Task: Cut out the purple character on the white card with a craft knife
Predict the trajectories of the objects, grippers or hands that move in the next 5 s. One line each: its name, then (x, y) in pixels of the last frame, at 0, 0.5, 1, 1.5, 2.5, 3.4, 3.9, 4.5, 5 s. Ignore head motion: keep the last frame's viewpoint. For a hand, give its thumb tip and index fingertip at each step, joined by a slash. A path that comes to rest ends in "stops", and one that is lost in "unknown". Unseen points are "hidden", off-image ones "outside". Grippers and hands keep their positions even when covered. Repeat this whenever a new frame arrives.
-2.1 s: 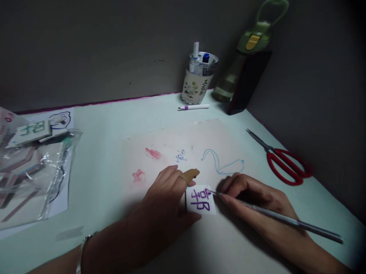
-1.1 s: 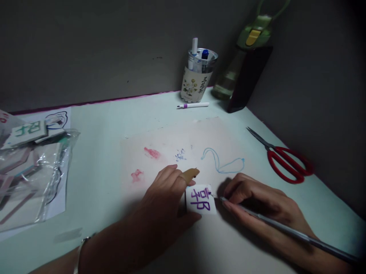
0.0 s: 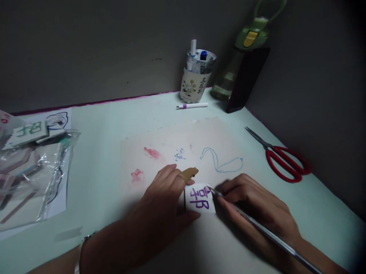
silver craft knife: (266, 232) (267, 235) (257, 237) (266, 232) (285, 217) (278, 210) (265, 206) (262, 204) (261, 206)
left hand: (191, 209)/(196, 174) (192, 211)/(196, 174) (193, 210)/(196, 174) (192, 210)/(196, 173) (188, 205)/(197, 171) (190, 210)/(194, 162) (190, 213)/(194, 164) (191, 212)/(194, 168) (192, 211)/(194, 167)
right hand: (223, 200)/(224, 210) (224, 203)/(227, 213) (221, 206)/(220, 214) (223, 197)/(223, 205) (227, 190)/(234, 201) (223, 187)/(222, 196) (215, 188)/(217, 196) stops

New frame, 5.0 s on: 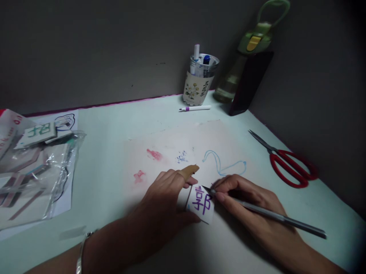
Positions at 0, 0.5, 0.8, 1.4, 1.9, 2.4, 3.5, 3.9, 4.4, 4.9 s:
silver craft knife: (264, 212) (264, 213) (264, 212) (265, 214) (265, 213) (263, 206) (264, 207) (264, 207) (267, 205) (266, 210)
left hand: (193, 214)/(196, 170) (193, 216)/(196, 171) (194, 215)/(196, 170) (192, 217)/(195, 171) (195, 218)/(197, 172) (200, 221)/(198, 172) (199, 221)/(198, 175) (199, 220)/(198, 174) (196, 222)/(198, 175) (197, 220)/(198, 178)
right hand: (216, 192)/(217, 202) (217, 192)/(218, 203) (216, 192)/(217, 203) (217, 194)/(219, 205) (216, 194)/(220, 206) (217, 189)/(221, 202) (216, 189)/(219, 200) (215, 189)/(218, 199) (219, 189)/(222, 199) (219, 188)/(215, 191)

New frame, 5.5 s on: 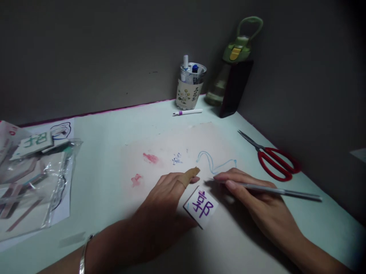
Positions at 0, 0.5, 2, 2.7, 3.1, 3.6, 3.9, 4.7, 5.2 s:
white card with purple character: (201, 206) (201, 198) (201, 197) (201, 197) (199, 197) stops
silver craft knife: (265, 189) (265, 201) (272, 198) (274, 198) (270, 203) (268, 200) (267, 200) (267, 198) (268, 209)
left hand: (193, 219)/(198, 172) (184, 211)/(198, 170) (187, 210)/(194, 171) (185, 208)/(195, 172) (186, 210)/(195, 177) (189, 211)/(197, 185) (187, 210)/(197, 185) (185, 208)/(198, 183) (183, 207)/(198, 183)
right hand: (222, 180)/(213, 181) (221, 191)/(223, 197) (226, 186)/(232, 196) (227, 184)/(230, 193) (223, 191)/(227, 199) (221, 188)/(224, 198) (221, 188)/(224, 197) (223, 189)/(227, 196) (225, 193)/(230, 202)

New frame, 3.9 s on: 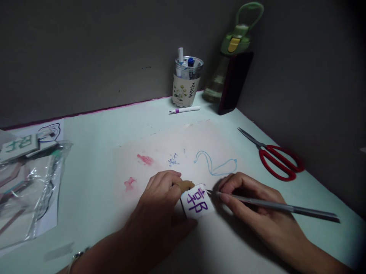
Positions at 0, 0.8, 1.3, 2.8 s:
silver craft knife: (271, 205) (271, 203) (272, 215) (271, 222)
right hand: (221, 192)/(223, 201) (222, 193)/(227, 200) (225, 197)/(230, 206) (225, 199)/(226, 207)

